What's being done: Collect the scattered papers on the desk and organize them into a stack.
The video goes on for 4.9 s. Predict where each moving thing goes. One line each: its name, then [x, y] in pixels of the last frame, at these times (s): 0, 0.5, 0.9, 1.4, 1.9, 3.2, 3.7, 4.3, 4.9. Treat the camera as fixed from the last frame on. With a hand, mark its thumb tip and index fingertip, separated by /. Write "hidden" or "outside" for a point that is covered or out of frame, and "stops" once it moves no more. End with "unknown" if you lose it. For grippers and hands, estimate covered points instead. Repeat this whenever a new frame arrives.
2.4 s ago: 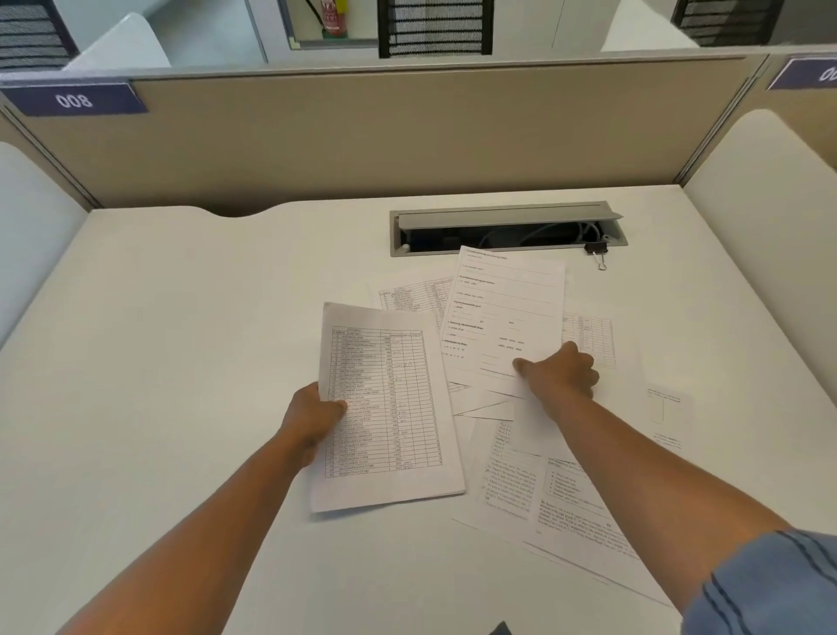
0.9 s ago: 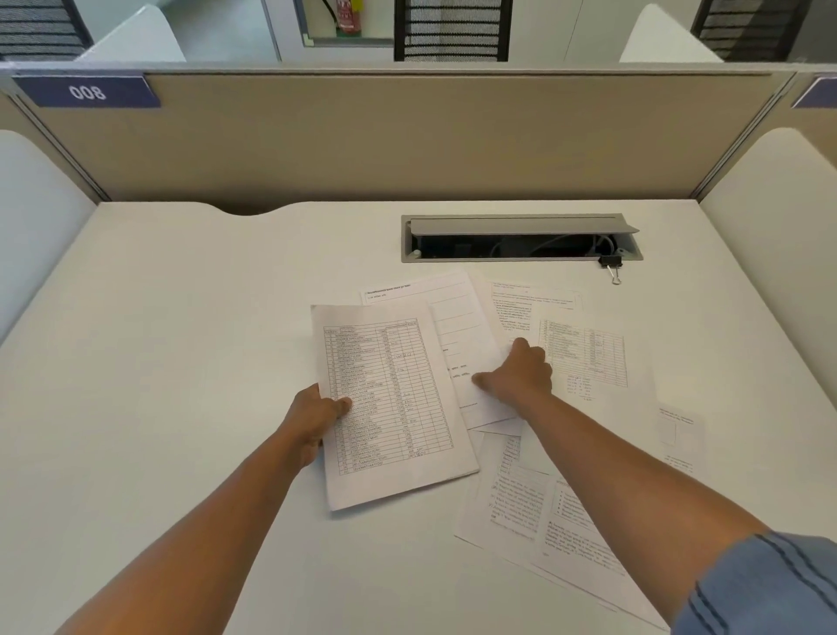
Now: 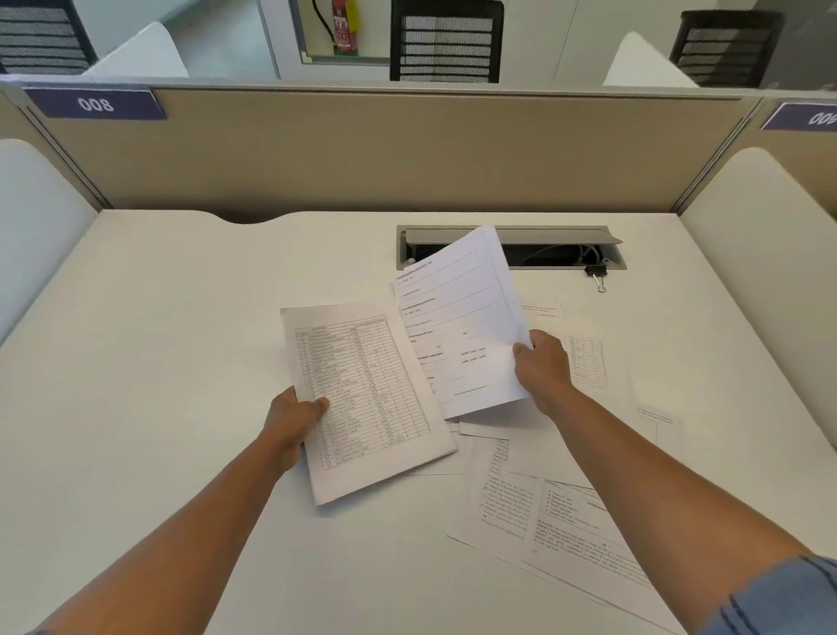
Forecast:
stack of printed papers: [366, 397] [328, 387] [382, 392] [391, 365] [398, 362] [398, 366] [416, 382] [443, 406] [441, 406]
printed form sheets: [464, 325] [444, 328] [398, 364] [396, 350] [398, 362] [398, 366] [416, 382] [443, 406] [441, 406]
sheet with small table: [588, 386] [588, 386] [588, 386] [588, 386] [588, 386] [588, 386] [588, 386] [588, 386] [584, 406]
left hand: [326, 402]/[323, 388] [299, 390]/[297, 374] [344, 401]/[350, 374] [314, 353]/[341, 358] [334, 381]/[347, 360] [339, 402]/[355, 379] [374, 403]/[383, 381] [407, 416]/[412, 400] [405, 421]/[408, 398]
right hand: [523, 345]/[519, 344] [511, 349]/[504, 347] [464, 382]/[457, 366] [456, 380]/[450, 356] [445, 395]/[439, 367] [440, 402]/[433, 372] [450, 378]/[451, 370] [576, 410]/[635, 413] [592, 434]/[646, 431]

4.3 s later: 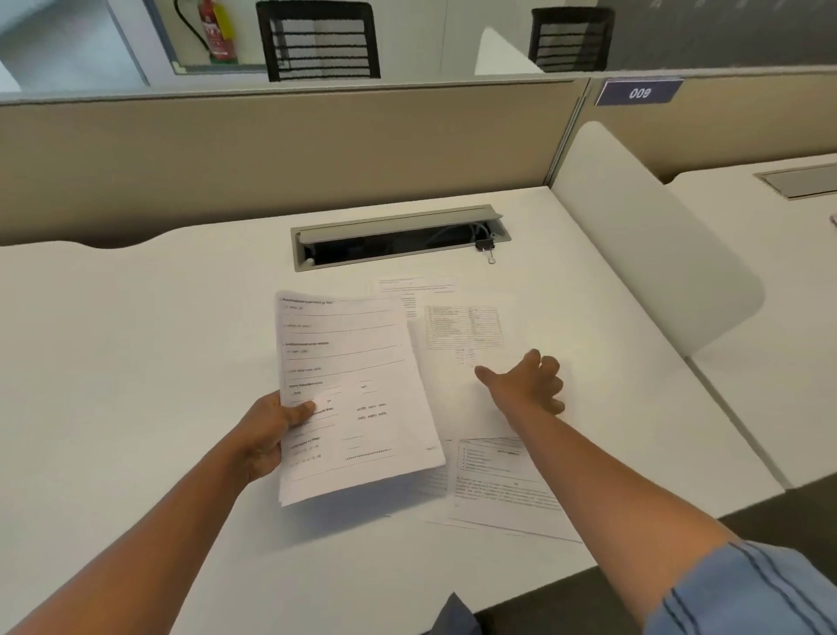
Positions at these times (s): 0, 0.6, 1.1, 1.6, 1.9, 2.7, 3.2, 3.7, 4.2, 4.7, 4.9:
stack of printed papers: [353, 393] [352, 394] [350, 394] [375, 386] [371, 386] [360, 382] [340, 379] [348, 381] [357, 380] [356, 378] [327, 383]
printed form sheets: [353, 393] [352, 394] [350, 394] [375, 386] [371, 386] [360, 382] [340, 379] [348, 381] [357, 380] [356, 378] [323, 383]
sheet with small table: [471, 360] [479, 365] [487, 366] [517, 408] [518, 409] [518, 364] [503, 334] [528, 338] [560, 302] [485, 310] [427, 322]
sheet with boxed text: [504, 469] [504, 469] [504, 469] [504, 469] [504, 469] [512, 457] [504, 426] [524, 438] [525, 409] [476, 421] [431, 439]
left hand: [317, 410]/[322, 393] [317, 415]/[319, 393] [313, 416]/[317, 391] [337, 407]/[344, 383] [336, 406]/[342, 383] [322, 405]/[327, 380] [303, 402]/[308, 378] [309, 404]/[314, 380] [320, 402]/[324, 377] stops
right hand: [476, 371]/[527, 363] [495, 390]/[540, 377] [528, 375]/[533, 370] [542, 422]/[582, 405] [531, 423]/[576, 423] [560, 369]/[555, 366] [557, 337]/[553, 349] [580, 342]/[569, 344] [609, 333]/[597, 333] [533, 326]/[524, 326] [486, 327]/[478, 323]

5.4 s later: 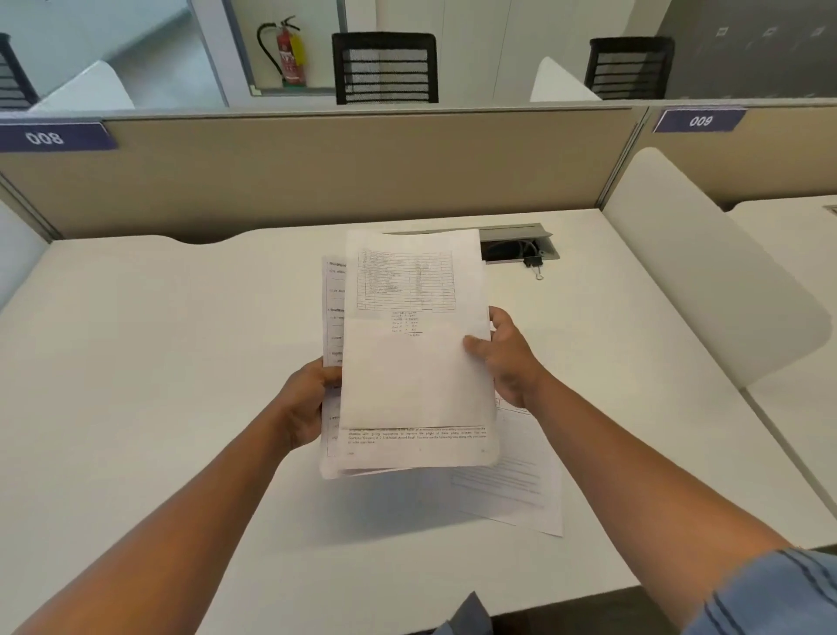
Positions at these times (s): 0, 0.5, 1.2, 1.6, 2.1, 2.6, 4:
stack of printed papers: [399, 367] [381, 334] [376, 348] [372, 352] [366, 348] [329, 396] [359, 402]
sheet with small table: [413, 330] [384, 305] [376, 348] [372, 352] [366, 348] [329, 396] [359, 402]
sheet with boxed text: [418, 443] [400, 417] hidden hidden hidden hidden hidden
printed letter sheet: [486, 318] [486, 318] [486, 318] [486, 318] [486, 318] [486, 318] [487, 365]
left hand: [357, 379]/[369, 363] [354, 334]/[346, 321] [352, 338]/[335, 322] [354, 356]/[340, 329] [343, 373]/[342, 353] [298, 397]/[293, 387] [333, 405]/[332, 387]
right hand: [463, 341]/[469, 316] [432, 332]/[432, 302] [414, 358]/[410, 328] [409, 369]/[404, 341] [403, 370]/[402, 350] [478, 363]/[504, 349] [530, 406]/[525, 404]

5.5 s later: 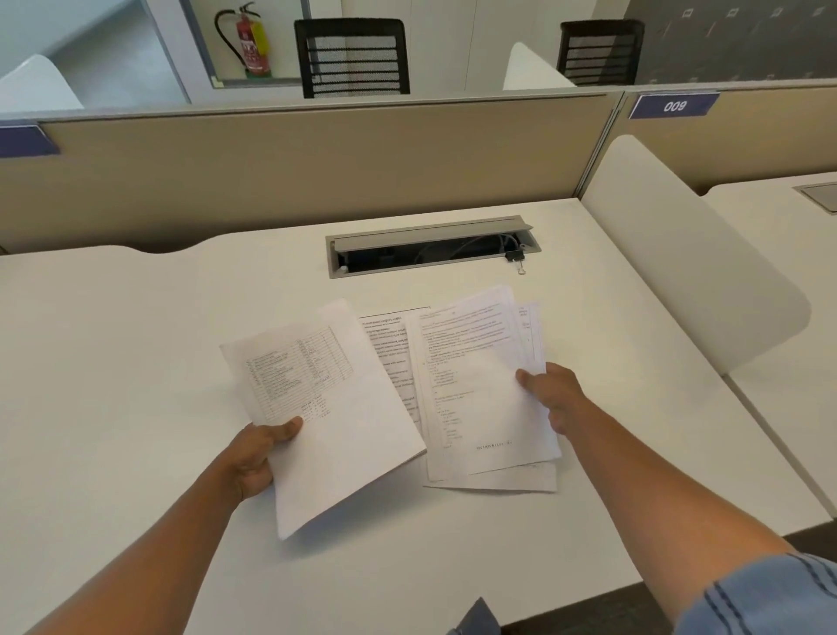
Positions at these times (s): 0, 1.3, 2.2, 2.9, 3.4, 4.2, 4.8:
stack of printed papers: [324, 412] [336, 402] [291, 387] [365, 366] [356, 319] [358, 333] [359, 320]
sheet with small table: [324, 412] [336, 402] [291, 387] hidden hidden hidden hidden
printed letter sheet: [477, 382] [381, 338] [405, 313] [350, 350] [344, 315] [347, 329] [348, 317]
sheet with paragraphs of text: [504, 471] [441, 444] [469, 412] [405, 453] hidden hidden hidden
left hand: [303, 427]/[304, 408] [310, 412]/[309, 394] [264, 392]/[258, 377] [321, 365]/[338, 364] [293, 303]/[297, 296] [224, 295]/[283, 298] [234, 296]/[274, 297]
right hand: [517, 375]/[519, 371] [407, 371]/[422, 360] [484, 321]/[478, 316] [416, 342]/[422, 318] [410, 336]/[402, 307] [407, 351]/[395, 321] [411, 330]/[402, 306]

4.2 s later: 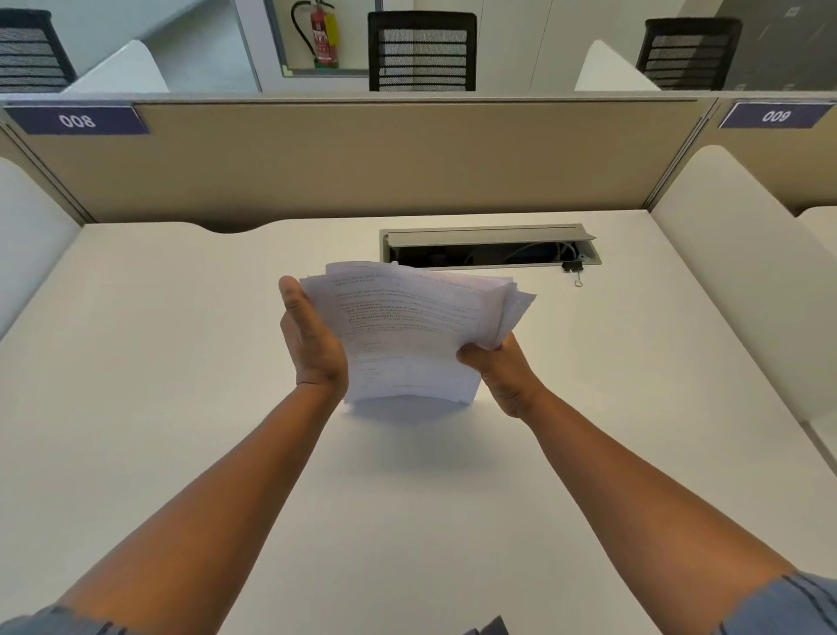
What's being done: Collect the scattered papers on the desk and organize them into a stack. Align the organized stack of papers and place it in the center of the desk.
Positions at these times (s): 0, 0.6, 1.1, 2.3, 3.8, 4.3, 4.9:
stack of printed papers: [411, 333] [412, 320] [414, 325] [391, 341] [420, 344] stops
printed letter sheet: [411, 333] [412, 320] [414, 325] [391, 341] [420, 344] stops
left hand: [286, 283]/[341, 291] [295, 284]/[332, 288] [304, 290]/[349, 290] [360, 357]/[355, 331] [333, 368]/[339, 330] [340, 336]/[323, 311] [315, 326]/[297, 325]
right hand: [457, 356]/[447, 324] [463, 335]/[456, 309] [462, 342]/[456, 311] [480, 357]/[447, 364] [489, 372]/[482, 352] [491, 369]/[482, 351] [490, 362]/[484, 356]

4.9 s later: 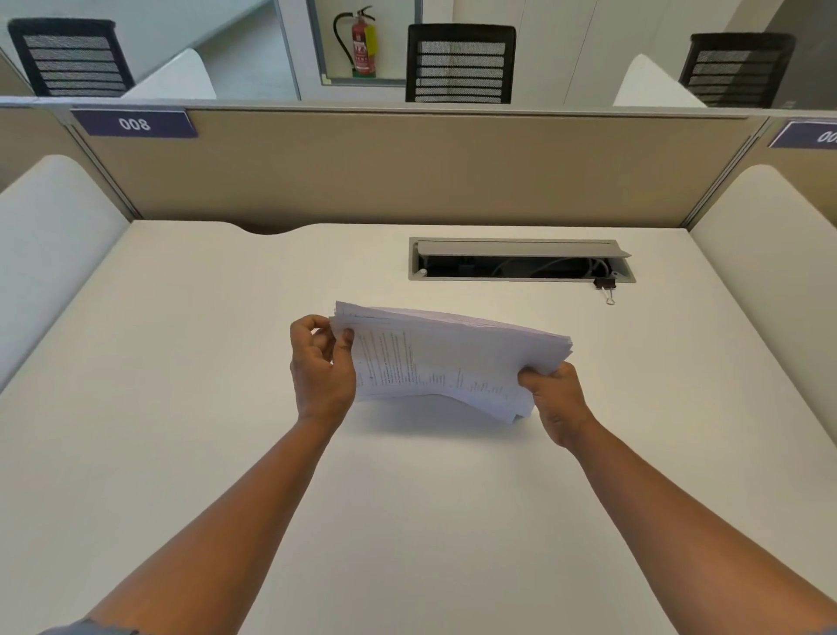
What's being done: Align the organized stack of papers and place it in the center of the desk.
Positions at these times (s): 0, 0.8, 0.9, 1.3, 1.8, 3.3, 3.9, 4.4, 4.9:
left hand: [345, 331]/[329, 329] [339, 340]/[337, 341] [342, 340]/[338, 342] [345, 344]/[344, 346] [350, 330]/[339, 334] [362, 342]/[367, 333] [352, 358]/[369, 333] [357, 369]/[376, 339] [350, 359]/[366, 353]
right hand: [517, 378]/[511, 371] [518, 374]/[511, 359] [517, 374]/[511, 361] [519, 374]/[512, 360] [518, 376]/[510, 360] [517, 372]/[509, 362] [517, 373]/[509, 351] [521, 381]/[511, 362] [520, 374]/[515, 358]

